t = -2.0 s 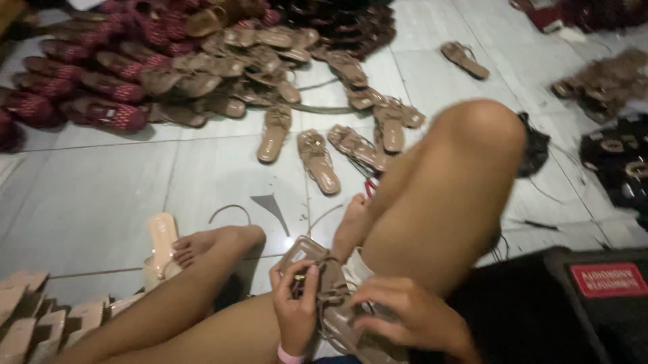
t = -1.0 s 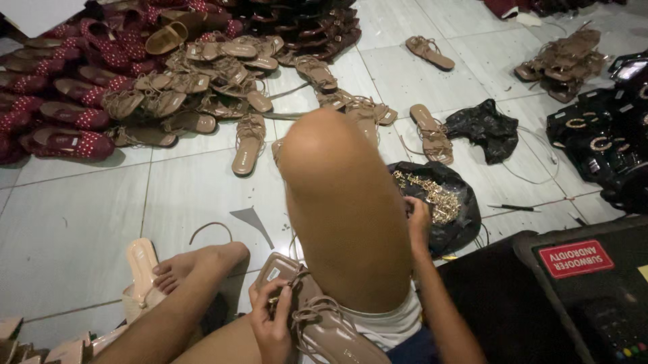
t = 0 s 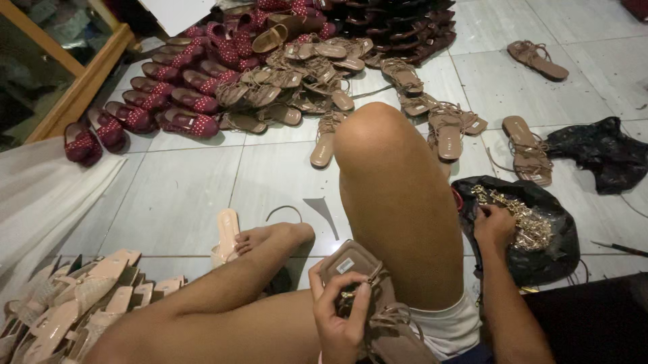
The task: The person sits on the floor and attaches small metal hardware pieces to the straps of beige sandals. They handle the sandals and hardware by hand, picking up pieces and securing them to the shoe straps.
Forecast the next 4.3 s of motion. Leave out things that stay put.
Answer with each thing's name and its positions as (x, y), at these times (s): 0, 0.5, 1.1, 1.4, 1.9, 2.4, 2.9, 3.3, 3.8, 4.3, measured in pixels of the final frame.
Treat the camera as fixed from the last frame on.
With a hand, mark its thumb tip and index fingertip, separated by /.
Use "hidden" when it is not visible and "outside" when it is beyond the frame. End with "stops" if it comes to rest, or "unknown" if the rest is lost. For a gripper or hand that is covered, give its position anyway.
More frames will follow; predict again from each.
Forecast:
beige sandal with bow straps: (377, 308) (382, 311) (402, 313) (406, 315) (410, 318) (409, 319) (410, 320) stops
small gold metal cord tip: hidden (484, 220) (408, 294) (413, 296) (417, 298) (422, 300) (425, 305) (425, 310) (418, 300) (420, 298)
left hand: (365, 289)/(364, 281) (374, 293)/(373, 284) (402, 300)/(401, 291) (406, 304)/(405, 294) (411, 304)/(410, 294) (413, 310)/(412, 300) (414, 313)/(415, 305) (412, 313)/(413, 306) (409, 304)/(409, 298) (413, 307)/(409, 296)
right hand: (469, 189)/(478, 185) (492, 218)/(487, 209) (423, 303)/(419, 292) (429, 302)/(421, 291) (454, 301)/(453, 294) (434, 304)/(431, 293) (434, 308)/(427, 300) (428, 312)/(426, 306) (425, 301)/(423, 291) (429, 299)/(424, 293)

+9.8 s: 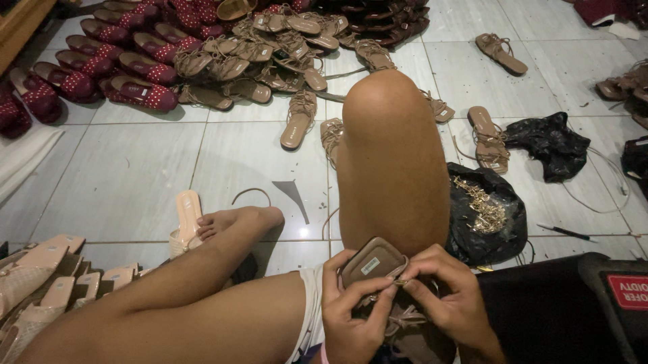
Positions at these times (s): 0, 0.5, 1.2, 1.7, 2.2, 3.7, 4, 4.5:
small gold metal cord tip: (399, 282) (396, 274) (389, 272) (390, 273) (394, 276) (398, 280) stops
right hand: (404, 284)/(406, 277) (403, 276)/(404, 269) (401, 276)/(396, 264) (399, 272)/(397, 257) (403, 275)/(399, 263) (403, 281)/(402, 271) stops

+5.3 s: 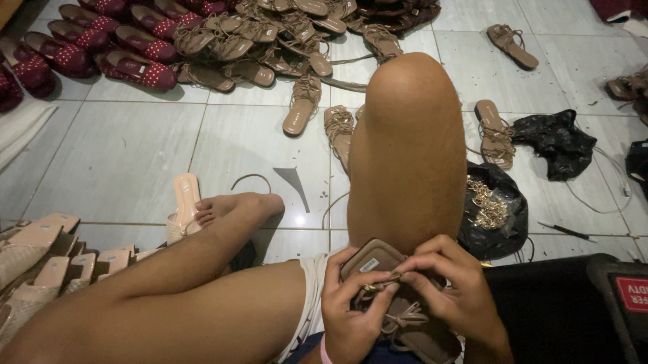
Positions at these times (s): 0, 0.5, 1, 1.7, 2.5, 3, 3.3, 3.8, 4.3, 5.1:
beige sandal with bow straps: (400, 302) (399, 299) (400, 302) (402, 302) (398, 298) (397, 299) (388, 283) (385, 279) (386, 280) (365, 282)
small gold metal cord tip: (396, 275) (394, 271) (394, 273) (394, 273) (392, 264) (387, 264) (380, 245) (406, 242) (405, 242) (381, 245)
left hand: (393, 286)/(385, 274) (398, 290)/(384, 271) (398, 291)/(385, 275) (398, 289)/(387, 275) (370, 286)/(379, 261) (364, 285)/(374, 257) (347, 258)/(367, 233) (369, 235)/(397, 221) (375, 300)/(367, 279) (348, 302)/(337, 285)
right hand: (405, 276)/(402, 266) (405, 275)/(402, 261) (404, 277)/(403, 265) (402, 276)/(402, 266) (401, 270)/(403, 250) (412, 270)/(408, 255) (413, 292)/(409, 272) (400, 308)/(387, 286) (404, 301)/(395, 294) (369, 317)/(371, 296)

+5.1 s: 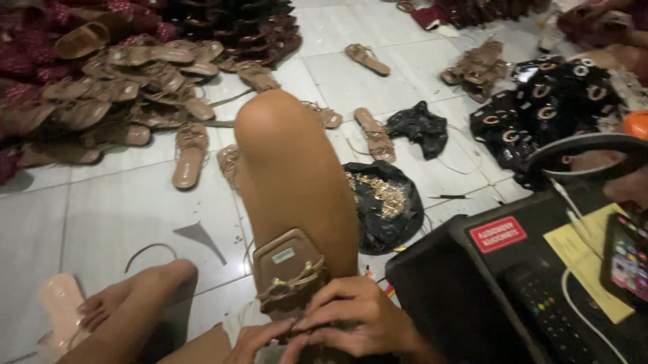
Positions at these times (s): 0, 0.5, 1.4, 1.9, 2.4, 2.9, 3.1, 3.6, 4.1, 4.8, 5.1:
beige sandal with bow straps: (304, 308) (310, 308) (388, 252) (380, 252) (379, 252) (371, 258) (361, 264) (336, 269) (322, 276) (324, 276) (331, 274)
small gold metal cord tip: (308, 266) (316, 264) (390, 210) (402, 211) (400, 210) (389, 215) (372, 220) (335, 224) (307, 234) (312, 233) (319, 230)
left hand: (299, 333)/(281, 322) (300, 338)/(292, 325) (246, 204)/(241, 201) (248, 234)/(246, 232) (240, 231)/(232, 225) (272, 231)/(274, 227) (323, 269)/(322, 255) (317, 288)/(319, 274) (308, 298)/(303, 278) (312, 292)/(307, 277) (320, 290)/(315, 273)
right hand: (312, 344)/(306, 323) (317, 356)/(312, 322) (388, 265)/(389, 249) (376, 271)/(377, 254) (374, 270)/(375, 253) (365, 276)/(365, 257) (353, 288)/(352, 268) (331, 298)/(333, 276) (426, 216)/(417, 214) (345, 205)/(344, 200) (386, 194)/(391, 188)

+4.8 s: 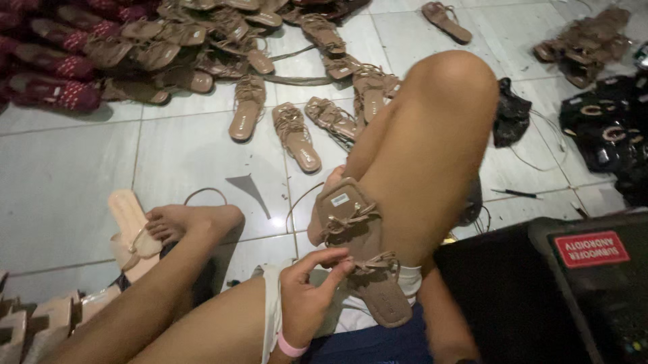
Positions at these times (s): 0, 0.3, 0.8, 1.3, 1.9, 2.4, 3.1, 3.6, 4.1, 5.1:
small gold metal cord tip: (357, 206) (366, 205) (369, 202) (370, 202) (368, 202) (359, 207) (351, 202) (346, 203) (342, 204) (334, 206)
small gold metal cord tip: hidden hidden (368, 262) (364, 261) (360, 260) (351, 262) (355, 261) (353, 262) (346, 262) (333, 261)
left hand: (348, 266)/(345, 251) (357, 266)/(354, 248) (359, 268)/(356, 250) (357, 264)/(357, 257) (354, 264)/(352, 253) (340, 260)/(340, 253) (350, 271)/(348, 260) (351, 269)/(348, 262) (348, 270)/(345, 264) (331, 268)/(330, 255)
right hand: (395, 183)/(395, 179) (443, 180)/(449, 174) (386, 259)/(398, 235) (369, 269)/(373, 237) (369, 271)/(366, 256) (363, 272)/(366, 262) (363, 267)/(364, 259) (362, 271)/(362, 261) (359, 275)/(358, 259) (353, 266)/(355, 256)

